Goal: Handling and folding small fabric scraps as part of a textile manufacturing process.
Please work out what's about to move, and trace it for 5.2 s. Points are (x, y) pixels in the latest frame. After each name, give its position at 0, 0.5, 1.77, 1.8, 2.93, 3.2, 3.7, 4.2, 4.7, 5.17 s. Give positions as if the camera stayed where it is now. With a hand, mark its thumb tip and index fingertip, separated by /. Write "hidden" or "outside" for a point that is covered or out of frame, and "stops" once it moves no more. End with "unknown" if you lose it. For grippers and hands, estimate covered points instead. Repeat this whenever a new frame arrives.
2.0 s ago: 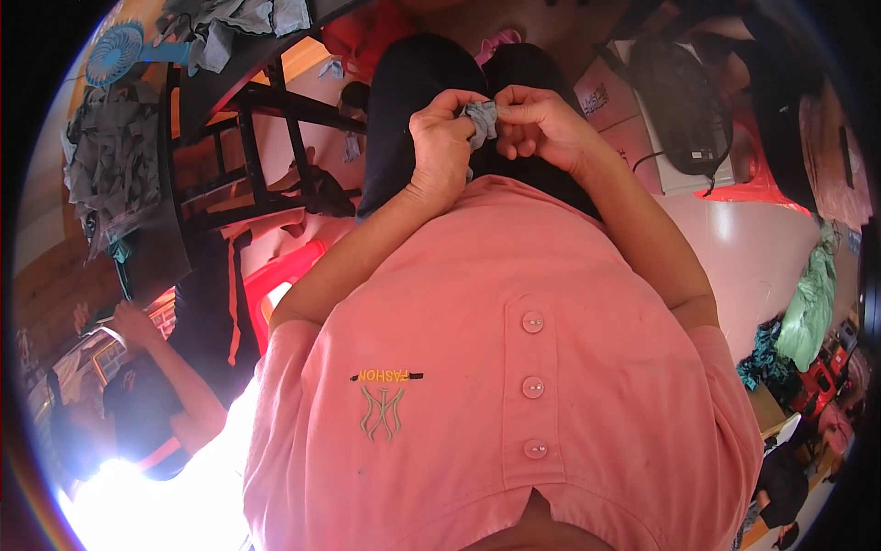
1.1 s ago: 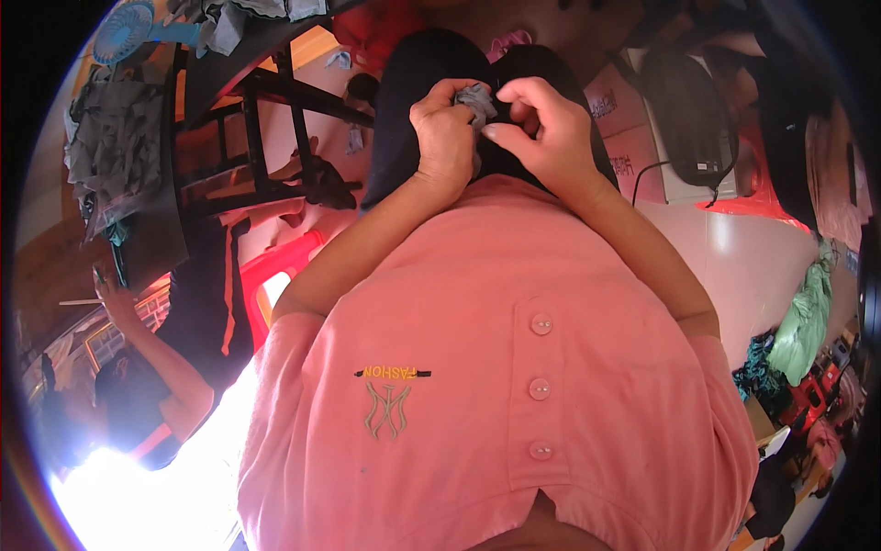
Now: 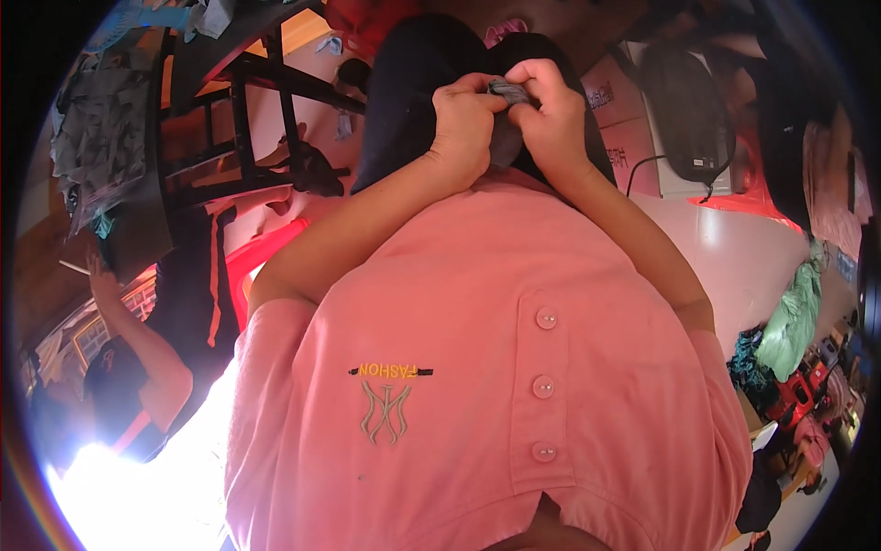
teal and grey fabric piece: (507, 110) (514, 129) (517, 139) (522, 136) (453, 50) (476, 61) (484, 78) (500, 87) (491, 89) (471, 85)
left hand: (500, 104)/(507, 89) (503, 125)/(504, 128) (531, 150)/(509, 187) (528, 127)/(512, 183) (406, 49)/(500, 111) (446, 59)/(514, 93) (490, 81)/(521, 112) (468, 66)/(515, 107) (494, 83)/(525, 122) (443, 63)/(474, 96)
right hand: (515, 102)/(517, 79) (524, 107)/(514, 104) (449, 91)/(452, 93) (451, 89)/(454, 93) (593, 182)/(587, 155) (526, 72)/(533, 65) (551, 91)/(552, 87) (539, 107)/(547, 96) (550, 106)/(553, 104) (574, 194)/(586, 185)

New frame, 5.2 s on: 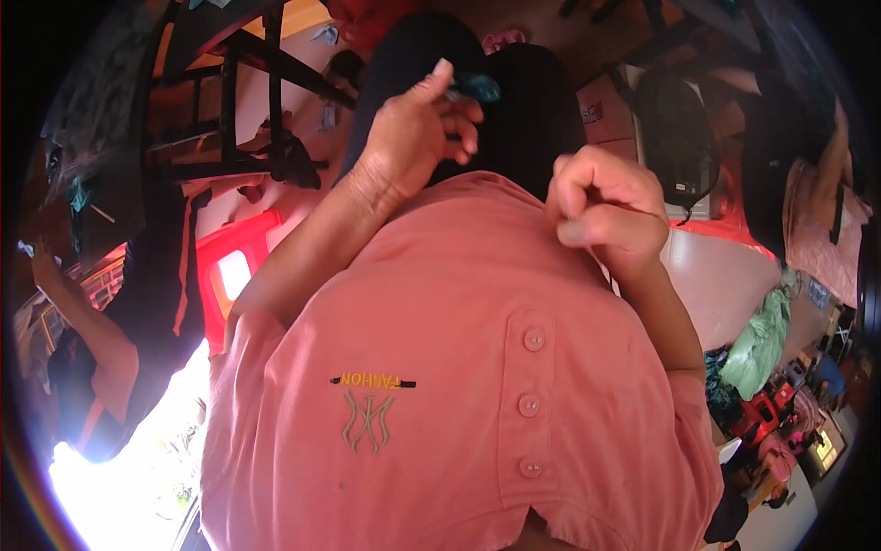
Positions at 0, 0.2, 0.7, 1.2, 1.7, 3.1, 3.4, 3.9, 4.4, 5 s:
teal and grey fabric piece: (474, 88) (501, 102) (499, 115) (510, 126) (533, 138) (512, 119) (533, 132) (541, 129) (552, 106) (538, 92)
left hand: (449, 62)/(474, 99) (477, 74)/(498, 115) (498, 106)/(502, 125) (493, 102)/(510, 144) (508, 122)/(527, 174) (488, 83)/(517, 124) (505, 111)/(515, 125) (536, 140)/(529, 146) (530, 123)/(536, 125) (519, 109)/(508, 102)
right hand: (568, 208)/(579, 200) (549, 144)/(569, 130) (526, 157)/(536, 147) (532, 135)/(525, 115) (554, 138)/(547, 130) (541, 117)/(540, 144) (552, 128)/(553, 140) (555, 148)/(568, 142) (558, 138)/(575, 130) (560, 132)/(581, 123)

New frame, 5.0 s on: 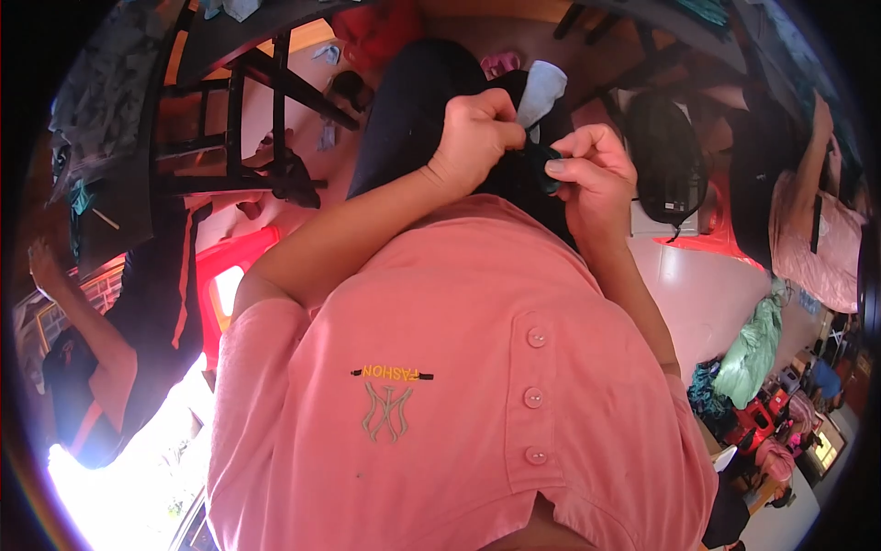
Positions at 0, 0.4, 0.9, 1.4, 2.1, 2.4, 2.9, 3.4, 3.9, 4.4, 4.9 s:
teal and grey fabric piece: (538, 121) (540, 110) (555, 117) (533, 106) (533, 127) (529, 133) (531, 137) (527, 139) (528, 148) (527, 160) (522, 142)
left hand: (520, 137)/(509, 131) (528, 111)/(538, 103) (532, 109)/(549, 90) (509, 116)/(519, 84) (518, 136)/(531, 126) (517, 138)/(525, 129) (525, 144)/(531, 135) (519, 143)/(527, 135) (512, 149)/(528, 142) (517, 162)/(532, 159) (511, 144)/(527, 137)
right hand: (558, 160)/(577, 151) (548, 164)/(566, 154) (531, 178)/(547, 164) (534, 132)/(548, 117) (534, 144)/(536, 141) (538, 146)/(540, 141) (540, 157)/(543, 151) (537, 150)/(539, 145) (534, 169)/(535, 170) (536, 169)/(536, 170) (533, 156)/(533, 153)

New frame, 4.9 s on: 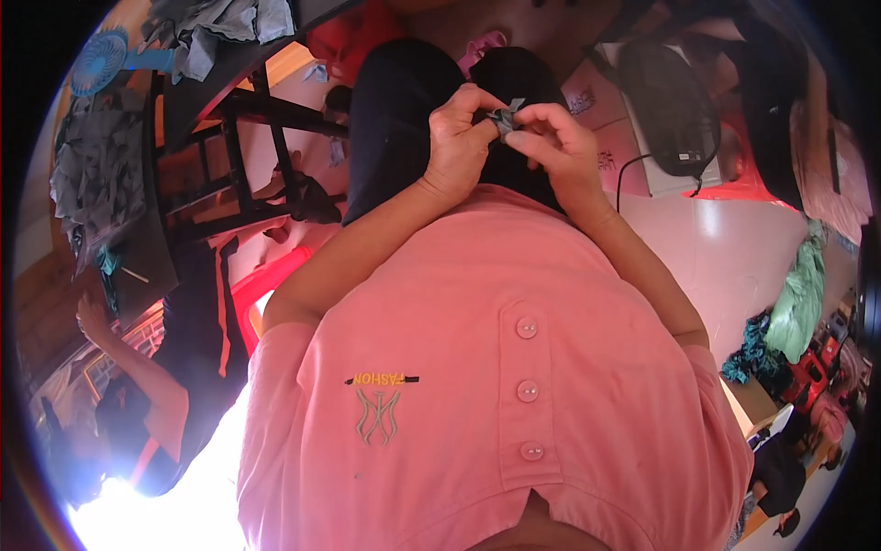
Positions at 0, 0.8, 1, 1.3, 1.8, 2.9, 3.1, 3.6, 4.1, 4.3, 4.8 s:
teal and grey fabric piece: (504, 121) (504, 123) (505, 127) (506, 132) (502, 134) (513, 139) (506, 136) (487, 116) (515, 146) (514, 149) (502, 130)
left hand: (496, 126)/(509, 115) (502, 124)/(511, 115) (503, 128)/(513, 115) (503, 131)/(515, 124) (500, 126)/(512, 126) (508, 137)/(523, 123) (506, 134)/(517, 120) (482, 115)/(492, 98) (490, 131)/(492, 132) (495, 130)/(496, 131) (489, 117)/(490, 109)
right hand: (517, 133)/(517, 130) (522, 125)/(521, 125) (526, 129)/(526, 133) (526, 135)/(528, 139) (529, 131)/(528, 128) (529, 120)/(529, 123) (520, 116)/(520, 123) (492, 128)/(500, 103) (515, 121)/(512, 98) (516, 126)/(509, 105) (503, 143)/(512, 139)

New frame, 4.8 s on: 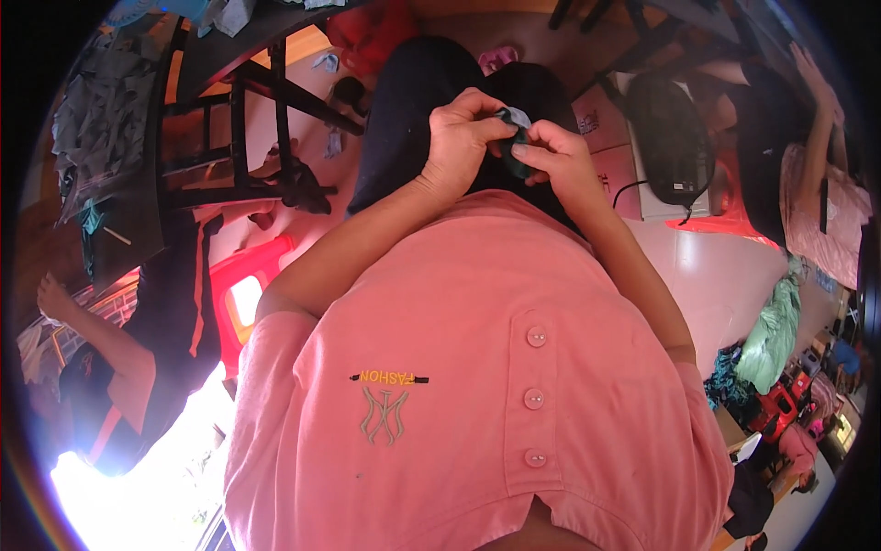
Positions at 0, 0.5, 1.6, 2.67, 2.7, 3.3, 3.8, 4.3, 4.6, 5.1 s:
teal and grey fabric piece: (516, 139) (518, 114) (506, 157) (521, 185) (521, 185) (523, 180) (526, 154) (520, 131) (522, 135) (519, 124)
left hand: (505, 125)/(508, 117) (509, 117)/(524, 99) (491, 141)/(505, 143) (519, 159)/(522, 169) (519, 158)/(523, 168) (521, 149)/(526, 163) (524, 149)/(534, 132) (515, 129)/(524, 119) (522, 134)/(531, 125) (514, 128)/(523, 115)
right hand: (516, 151)/(524, 149) (501, 153)/(518, 157) (510, 166)/(527, 167) (530, 157)/(534, 157) (531, 155)/(536, 155) (542, 168)/(539, 169) (544, 145)/(541, 149) (545, 127)/(540, 131) (545, 126)/(540, 132) (533, 132)/(533, 117)

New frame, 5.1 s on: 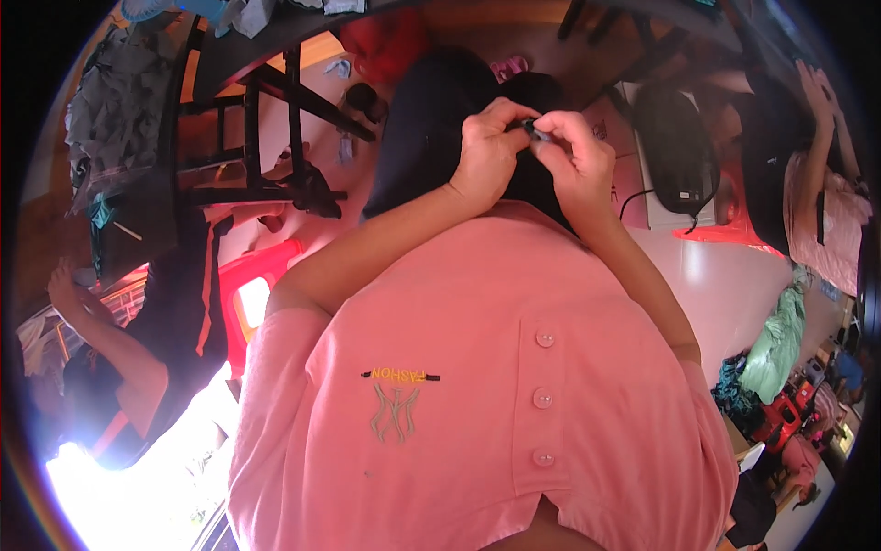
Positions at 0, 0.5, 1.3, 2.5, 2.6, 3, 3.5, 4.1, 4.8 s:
teal and grey fabric piece: (531, 132) (520, 147) (529, 180) (531, 170) (530, 171) (500, 177) (526, 85) (451, 131) (428, 159)
left hand: (526, 136)/(535, 123) (519, 141)/(526, 129) (524, 156)/(530, 153) (520, 169)/(527, 169) (522, 173)/(527, 174) (499, 187)/(483, 193) (494, 81)/(534, 180) (428, 121)/(484, 196) (483, 173)/(497, 187)
right hand: (545, 140)/(544, 126) (541, 142)/(540, 131) (547, 157)/(543, 147) (540, 152)/(533, 148) (538, 151)/(529, 149) (503, 145)/(493, 147) (499, 124)/(491, 113) (557, 405)/(531, 402) (524, 157)/(514, 160)

